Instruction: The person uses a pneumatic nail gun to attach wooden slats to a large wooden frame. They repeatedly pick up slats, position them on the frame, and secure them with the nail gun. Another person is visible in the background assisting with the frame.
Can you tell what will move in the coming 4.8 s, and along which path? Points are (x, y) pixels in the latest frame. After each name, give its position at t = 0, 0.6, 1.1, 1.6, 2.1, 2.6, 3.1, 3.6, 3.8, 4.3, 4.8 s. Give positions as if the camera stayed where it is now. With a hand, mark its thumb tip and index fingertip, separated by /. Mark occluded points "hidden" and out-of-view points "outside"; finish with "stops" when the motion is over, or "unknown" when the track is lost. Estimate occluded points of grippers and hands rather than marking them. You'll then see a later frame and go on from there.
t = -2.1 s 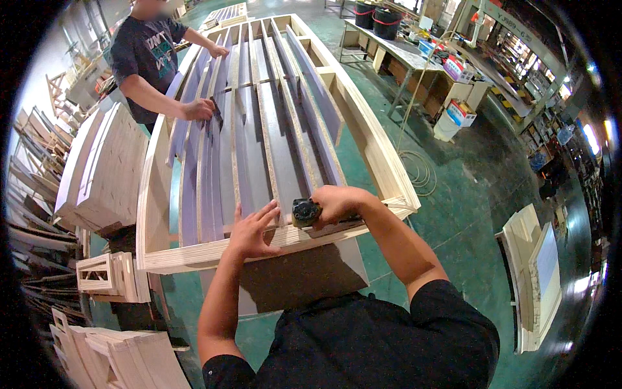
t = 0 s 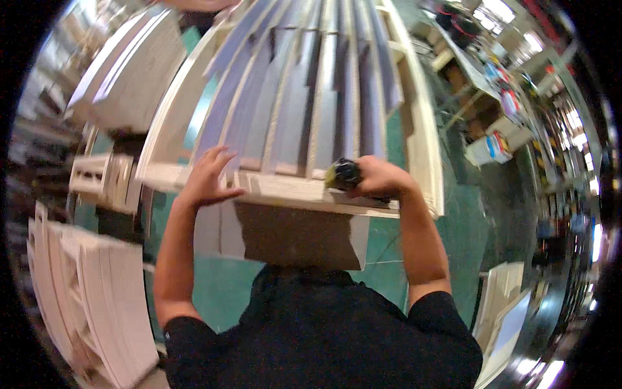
yellow and black pneumatic nail gun: (345, 176) (367, 180) (255, 158) (231, 156) (234, 158) (275, 171) (365, 182) (355, 177) stops
left hand: (238, 187)/(232, 153) (228, 193)/(230, 142) (224, 192)/(229, 150) (227, 191)/(231, 152) (227, 188)/(231, 150) (226, 196)/(233, 152) (220, 195)/(221, 169) (237, 175)/(234, 168) (246, 175)/(243, 170) stops
right hand: (351, 196)/(351, 183) (369, 198)/(360, 181) (259, 181)/(255, 168) (230, 175)/(229, 161) (234, 176)/(231, 164) (276, 189)/(272, 176) (365, 202)/(367, 191) (353, 198)/(359, 193) (352, 199)/(359, 193) (355, 201)/(360, 191) (359, 199)/(363, 189)

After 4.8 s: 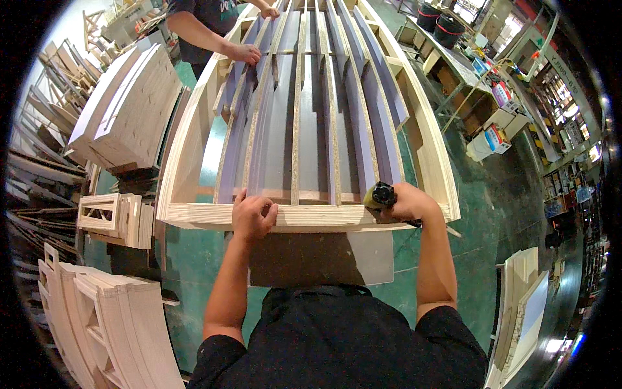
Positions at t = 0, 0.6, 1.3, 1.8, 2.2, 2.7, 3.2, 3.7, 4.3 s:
left hand: (274, 204)/(269, 207) (275, 205)/(269, 207) (274, 203)/(270, 205) (274, 204)/(270, 206) (274, 204)/(270, 207) (272, 203)/(267, 206) (273, 208)/(265, 208) (273, 205)/(265, 207) (377, 283)/(370, 279)

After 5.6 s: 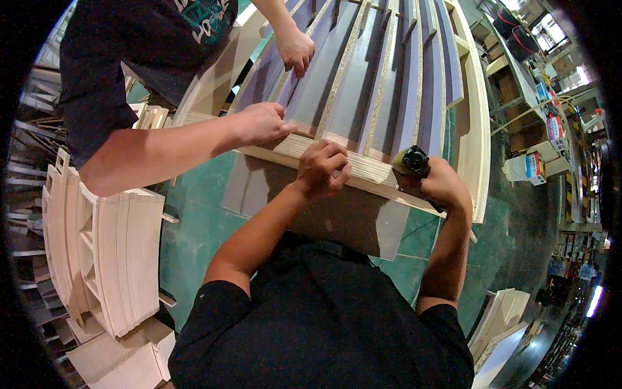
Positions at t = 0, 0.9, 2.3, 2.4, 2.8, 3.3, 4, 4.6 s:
left hand: (348, 164)/(344, 165) (348, 165)/(343, 165) (348, 166)/(343, 165) (348, 165)/(342, 164) (344, 167)/(340, 165) (272, 135)/(272, 122) (229, 129)/(229, 120) (303, 184)/(309, 176)

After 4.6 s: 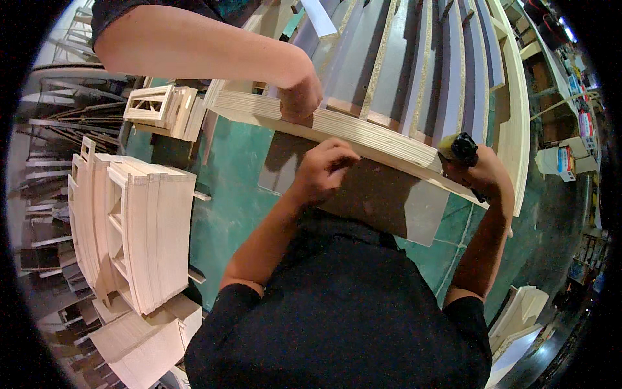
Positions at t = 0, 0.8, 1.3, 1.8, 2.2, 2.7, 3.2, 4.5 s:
left hand: (347, 165)/(353, 156) (371, 129)/(377, 123) (370, 127)/(376, 121) (374, 139)/(378, 130) stops

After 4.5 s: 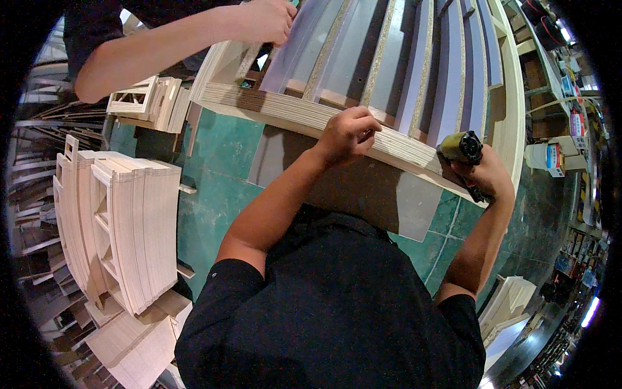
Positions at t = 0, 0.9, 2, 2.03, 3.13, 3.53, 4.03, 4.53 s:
left hand: (373, 137)/(376, 129) (370, 137)/(374, 130) (367, 137)/(371, 127) (366, 136)/(371, 127) (374, 140)/(378, 130) (374, 140)/(377, 130) (376, 140)/(379, 129) (305, 135)/(315, 93)

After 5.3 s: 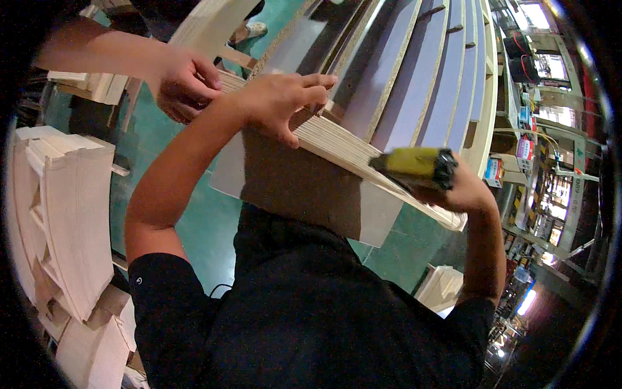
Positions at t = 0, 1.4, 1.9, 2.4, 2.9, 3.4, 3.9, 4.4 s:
yellow and black pneumatic nail gun: (416, 168) (365, 121) (365, 123) (364, 118) (384, 165) (387, 149) (419, 148) (401, 135)
left hand: (289, 140)/(318, 102) (297, 138)/(325, 101) (297, 138)/(329, 99) (300, 137)/(333, 100) (292, 146)/(320, 110) (296, 130)/(318, 108) (299, 113)/(319, 107) (311, 144)/(315, 138)
right hand: (415, 194)/(405, 167) (360, 149)/(363, 129) (358, 154)/(356, 123) (358, 145)/(357, 127) (382, 182)/(375, 155) (385, 167)/(382, 150) (415, 166)/(408, 150) (409, 152)/(418, 144)

